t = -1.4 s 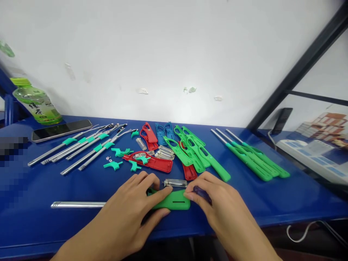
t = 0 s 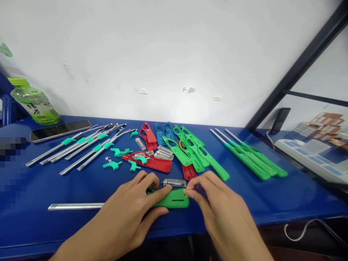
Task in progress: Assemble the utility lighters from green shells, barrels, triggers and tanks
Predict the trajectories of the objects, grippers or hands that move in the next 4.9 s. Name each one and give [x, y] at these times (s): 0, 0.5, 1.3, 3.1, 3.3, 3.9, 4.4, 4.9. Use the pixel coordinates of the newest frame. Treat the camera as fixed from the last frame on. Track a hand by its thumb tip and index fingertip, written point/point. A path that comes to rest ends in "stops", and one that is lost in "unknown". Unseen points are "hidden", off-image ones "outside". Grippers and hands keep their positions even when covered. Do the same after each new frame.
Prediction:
dark purple screwdriver: [200, 191] [194, 200] [203, 203] [232, 224] [212, 226] [200, 219] [202, 213] [203, 212]
green lighter shell cover half: [165, 199] [161, 199] [157, 200] [181, 198] [171, 199] [172, 201] [174, 197] [175, 195]
green lighter shell base half: hidden hidden hidden [179, 203] [171, 203] [171, 208] [172, 204] [173, 203]
metal barrel with teal collar: [97, 207] [91, 208] [100, 209] [124, 198] [121, 192] [120, 190] [122, 186] [123, 187]
teal lighter trigger: hidden hidden [144, 198] hidden hidden [160, 200] [162, 196] [163, 195]
left hand: [163, 203]/[175, 190] [166, 207]/[173, 196] [112, 155]/[112, 158] [133, 203]/[136, 201] [132, 199]/[136, 195] [128, 198]/[153, 204] [129, 199]/[153, 200] [126, 204]/[153, 197]
right hand: [192, 181]/[189, 192] [174, 192]/[172, 202] [179, 192]/[172, 191] [196, 208]/[183, 192] [187, 209]/[174, 194] [184, 211]/[171, 195] [183, 204]/[173, 194] [183, 201]/[176, 195]

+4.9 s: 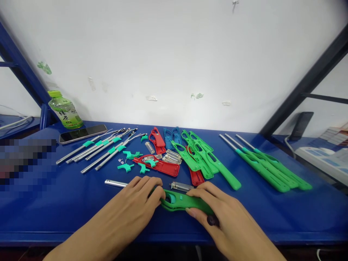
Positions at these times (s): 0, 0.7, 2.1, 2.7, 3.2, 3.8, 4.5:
dark purple screwdriver: [213, 220] [218, 222] [215, 215] [215, 216] [218, 215] [220, 228] [222, 233]
green lighter shell cover half: [184, 200] [186, 195] [242, 183] stops
green lighter shell base half: [182, 208] [178, 209] [180, 207] [183, 215] [183, 215] [182, 211] [180, 207]
metal barrel with teal collar: [135, 188] [136, 190] [139, 192] [129, 191] [128, 192] [125, 193] [123, 193]
teal lighter trigger: [172, 199] [170, 202] [154, 181] stops
clear fuel tank: hidden hidden [194, 205] [191, 200] [192, 200] [186, 206] [185, 210]
left hand: [137, 205]/[162, 200] [148, 190]/[163, 181] [147, 176]/[150, 180] [169, 196]/[173, 201] [168, 197]/[170, 203] [176, 208]/[178, 202] [165, 206]/[166, 224]
right hand: [191, 207]/[184, 201] [196, 204]/[188, 193] [195, 203]/[187, 203] [194, 203]/[186, 198] [201, 203]/[191, 198] [192, 208]/[182, 203] [191, 215]/[181, 209]

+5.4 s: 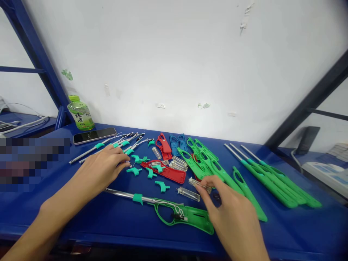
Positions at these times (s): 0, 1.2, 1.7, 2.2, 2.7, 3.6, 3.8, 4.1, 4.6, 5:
dark purple screwdriver: [216, 198] [212, 228] [212, 227] [211, 227] [209, 232] [234, 189] [240, 179] [189, 197] [180, 199] [182, 195]
green lighter shell base half: [182, 215] [183, 214] [183, 213] [183, 214] [181, 215] [221, 156] [228, 162] stops
metal barrel with teal collar: [136, 197] [139, 198] [135, 198] [132, 195] [108, 177] [103, 166] [108, 171] [124, 182] [128, 187] [140, 187]
clear fuel tank: [200, 185] [191, 181] stops
left hand: [133, 160]/[129, 165] [144, 200]/[150, 204] [155, 205]/[160, 203] [156, 200]/[160, 207] [137, 175]/[143, 178] [128, 164]/[129, 166] [132, 169]/[137, 172] [143, 183]/[153, 189] [149, 190]/[167, 183] [150, 193]/[165, 185]
right hand: [198, 183]/[203, 188] [194, 220]/[189, 210] [193, 218]/[189, 212] [193, 218]/[188, 212] [194, 222]/[187, 203] [223, 157]/[224, 157] [205, 165]/[202, 165] [159, 195]/[156, 181] [155, 196]/[151, 196] [159, 192]/[157, 196]

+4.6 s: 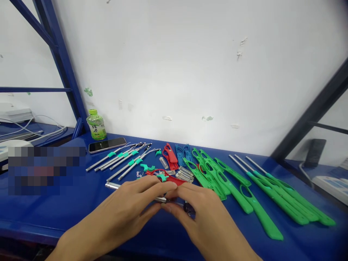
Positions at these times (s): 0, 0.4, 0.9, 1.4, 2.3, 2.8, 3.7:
dark purple screwdriver: [189, 208] [191, 204] [209, 196] [203, 206] [273, 192] [270, 192] [266, 190]
metal barrel with teal collar: [141, 194] [152, 195] [163, 186] [160, 195] [103, 150] [106, 153] [104, 153]
left hand: [160, 197]/[177, 191] [163, 200]/[177, 193] [159, 191]/[169, 186] [166, 198]/[173, 201] [118, 144]/[115, 141] [123, 148]/[121, 147] [118, 148]/[117, 146]
right hand: [166, 205]/[162, 204] [169, 201]/[167, 205] [185, 187]/[182, 194] [179, 196]/[174, 197] [237, 169]/[231, 172] [236, 170]/[230, 174] [231, 170]/[224, 175]

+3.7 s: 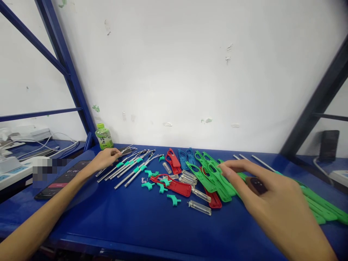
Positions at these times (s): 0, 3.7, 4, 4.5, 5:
dark purple screwdriver: [258, 186] [293, 208] [235, 231] [246, 188] [220, 199]
green utility lighter: hidden [219, 182] [174, 217] [161, 222] [161, 223]
left hand: [125, 157]/[123, 155] [133, 184]/[146, 181] [172, 216]/[185, 198] [165, 230]/[177, 213] [166, 234]/[177, 211]
right hand: [224, 169]/[219, 174] [245, 197]/[249, 196] [196, 233]/[195, 221] [228, 185]/[217, 173] [209, 186]/[198, 180]

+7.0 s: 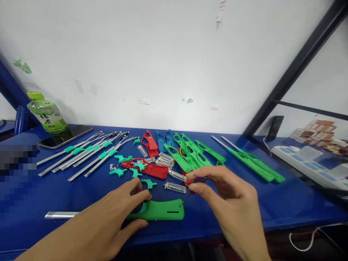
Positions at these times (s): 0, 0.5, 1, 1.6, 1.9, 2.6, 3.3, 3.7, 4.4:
dark purple screwdriver: [197, 185] [191, 180] [192, 184] [194, 182] [193, 179] [194, 177] [192, 177] [192, 180] [197, 197]
right hand: [188, 178]/[189, 177] [192, 174]/[183, 169] [193, 179]/[184, 179] [192, 178]/[187, 176] [193, 176]/[189, 174] [195, 176]/[188, 170] [188, 181]/[186, 169] [186, 180]/[187, 172] [182, 196]/[180, 202]

